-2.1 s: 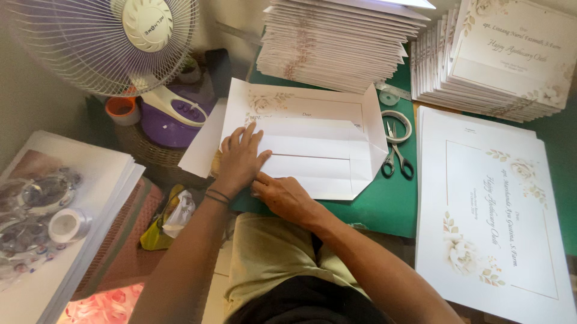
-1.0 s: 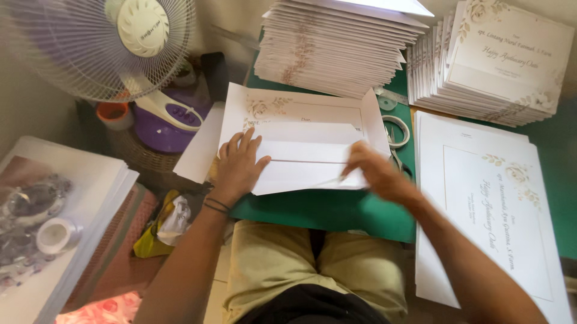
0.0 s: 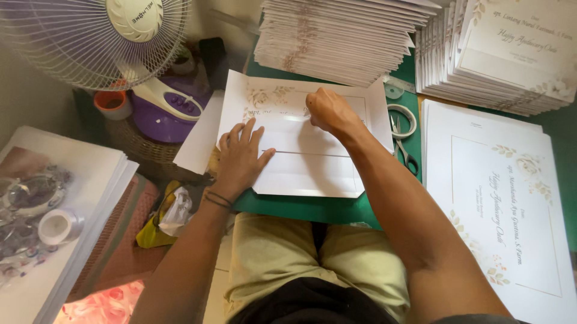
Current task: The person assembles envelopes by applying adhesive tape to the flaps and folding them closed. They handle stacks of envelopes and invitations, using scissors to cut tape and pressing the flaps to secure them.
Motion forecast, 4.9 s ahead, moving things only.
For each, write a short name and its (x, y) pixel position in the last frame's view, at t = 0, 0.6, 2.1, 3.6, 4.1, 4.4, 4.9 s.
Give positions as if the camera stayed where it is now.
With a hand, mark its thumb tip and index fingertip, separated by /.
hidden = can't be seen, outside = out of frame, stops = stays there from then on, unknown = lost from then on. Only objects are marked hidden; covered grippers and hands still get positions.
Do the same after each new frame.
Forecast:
white tape backing strip: (308, 114) (314, 114) (326, 113) (374, 121) (333, 120) stops
right hand: (319, 119)/(321, 115) (318, 120)/(322, 115) (322, 118)/(325, 118) (370, 119)/(367, 110) (334, 126)/(335, 117) (335, 124)/(340, 119) (333, 119)/(336, 120)

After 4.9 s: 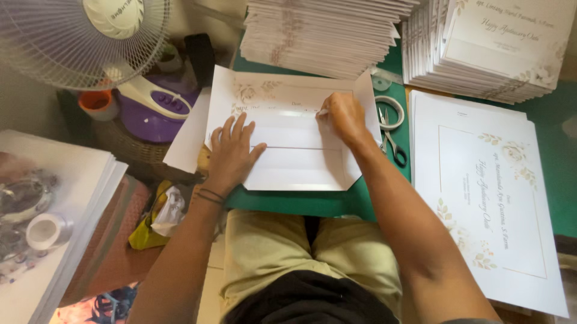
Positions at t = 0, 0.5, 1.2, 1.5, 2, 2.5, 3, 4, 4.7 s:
white tape backing strip: (323, 112) (329, 113) (332, 108) (333, 112) (491, 124) hidden hidden hidden hidden
left hand: (264, 148)/(250, 123) (262, 148)/(250, 125) (263, 148)/(251, 124) (264, 148)/(251, 124) (263, 148)/(251, 125) (264, 149)/(250, 126) (195, 120)/(180, 112) (184, 169)/(167, 159) (190, 179)/(170, 159)
right hand: (323, 114)/(325, 114) (329, 116)/(325, 113) (328, 110)/(331, 109) (333, 109)/(334, 110) (497, 106)/(489, 107) unknown

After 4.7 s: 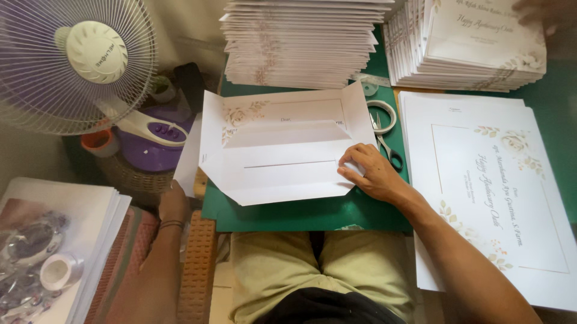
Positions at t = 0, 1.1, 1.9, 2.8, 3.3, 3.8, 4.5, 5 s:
white card strip: (188, 157) (168, 161) (290, 167) (289, 169) (293, 164) (293, 163) (289, 165) (286, 166)
left hand: (195, 202)/(175, 185) (138, 152)/(132, 154) (237, 169)/(233, 158) (247, 184)/(239, 165) (283, 179)/(278, 164) (280, 178)/(276, 163) (285, 182)/(276, 163) (285, 180)/(276, 163)
right hand: (341, 171)/(344, 165) (342, 174)/(344, 165) (350, 168)/(346, 158) (346, 182)/(348, 160) (348, 166)/(348, 144) (346, 167)/(346, 137) (353, 145)/(351, 128) (348, 158)/(338, 133)

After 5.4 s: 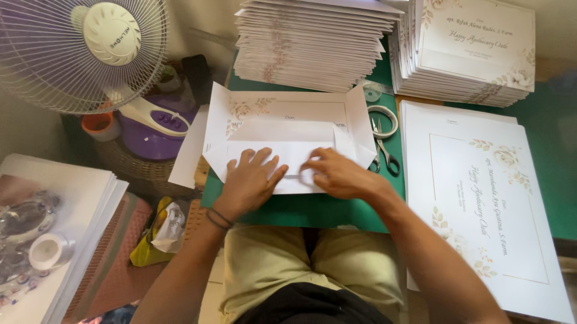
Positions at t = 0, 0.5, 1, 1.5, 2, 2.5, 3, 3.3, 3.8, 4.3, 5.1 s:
white floral paper envelope: (289, 140) (290, 144) (295, 143) (295, 137) (293, 145) (291, 147) (299, 169) (462, 132) outside stops
white floral paper envelope: hidden outside outside outside outside outside outside outside outside (309, 41) (286, 169)
left hand: (281, 173)/(273, 161) (246, 158)/(237, 144) (258, 182)/(255, 153) (255, 174)/(245, 155) (285, 156)/(256, 124) (270, 174)/(244, 141) (273, 179)/(252, 158) (227, 152)/(212, 132) (261, 171)/(251, 152) (266, 179)/(253, 157) (258, 208)/(241, 163)
right hand: (318, 177)/(303, 169) (258, 173)/(271, 169) (280, 164)/(282, 161) (335, 184)/(346, 152) (321, 137)/(329, 121) (323, 170)/(338, 135) (315, 204)/(323, 189) (445, 169)/(473, 157) (407, 120)/(418, 93) (302, 105)/(317, 71) (358, 170)/(353, 165)

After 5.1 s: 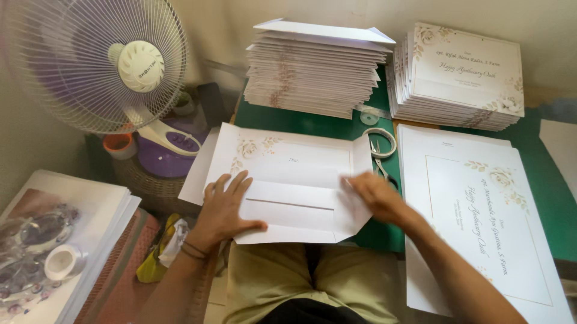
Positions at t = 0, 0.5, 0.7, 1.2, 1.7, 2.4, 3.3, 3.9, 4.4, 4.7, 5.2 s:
white floral paper envelope: (288, 184) (293, 205) (287, 203) (296, 206) (296, 207) (290, 208) (275, 203) (276, 208) (281, 201) (293, 164) (294, 162)
white tape roll: (380, 143) (370, 153) (346, 201) (361, 214) (370, 212) (354, 217) (325, 166) (318, 219) (360, 163) (344, 191) (328, 205)
black-handled scissors: (380, 168) (380, 168) (380, 168) (380, 168) (380, 168) (380, 168) (364, 220) (374, 172) (378, 177) stops
left hand: (262, 222)/(246, 179) (262, 217)/(259, 190) (294, 212)/(302, 210) (246, 195)/(242, 197) (251, 195)/(230, 194) (344, 210)/(345, 197) (314, 164)/(313, 180) (317, 208)/(317, 202) (291, 258)/(305, 225) (300, 216)/(299, 188) (262, 195)/(262, 197)
right hand: (357, 186)/(352, 182) (397, 148)/(387, 157) (377, 194)/(365, 204) (353, 197)/(347, 199) (358, 193)/(351, 194) (361, 192)/(358, 183) (368, 242)/(369, 219) (375, 188)/(379, 180) (372, 180)/(371, 161) (352, 193)/(355, 193) (343, 204)/(340, 192)

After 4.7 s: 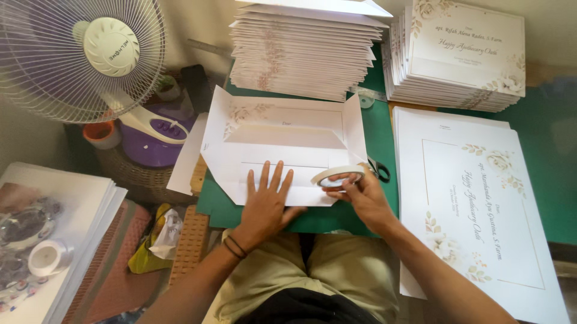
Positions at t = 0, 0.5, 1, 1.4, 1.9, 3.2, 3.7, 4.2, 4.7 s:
white floral paper envelope: (285, 148) (286, 147) (288, 147) (289, 146) (284, 147) (282, 146) (284, 141) (290, 158) (293, 158)
white tape roll: (338, 177) (322, 192) (348, 219) (369, 223) (350, 199) (346, 211) (332, 193) (378, 120) (378, 120)
black-handled scissors: (376, 168) (376, 168) (376, 168) (376, 168) (374, 164) (395, 151) (373, 160) stops
left hand: (292, 204)/(291, 175) (252, 182)/(252, 184) (244, 199)/(232, 193) (251, 195)/(245, 181) (337, 188)/(329, 198) (333, 197)/(330, 198) (321, 184)/(317, 179) (267, 176)/(248, 149) (267, 180)/(247, 152)
right hand: (347, 179)/(349, 179) (337, 191)/(334, 178) (340, 203)/(332, 202) (351, 209)/(339, 204) (375, 171)/(381, 162) (400, 165)/(407, 145) (350, 197)/(345, 200) (312, 134)/(308, 121) (250, 136)/(248, 133)

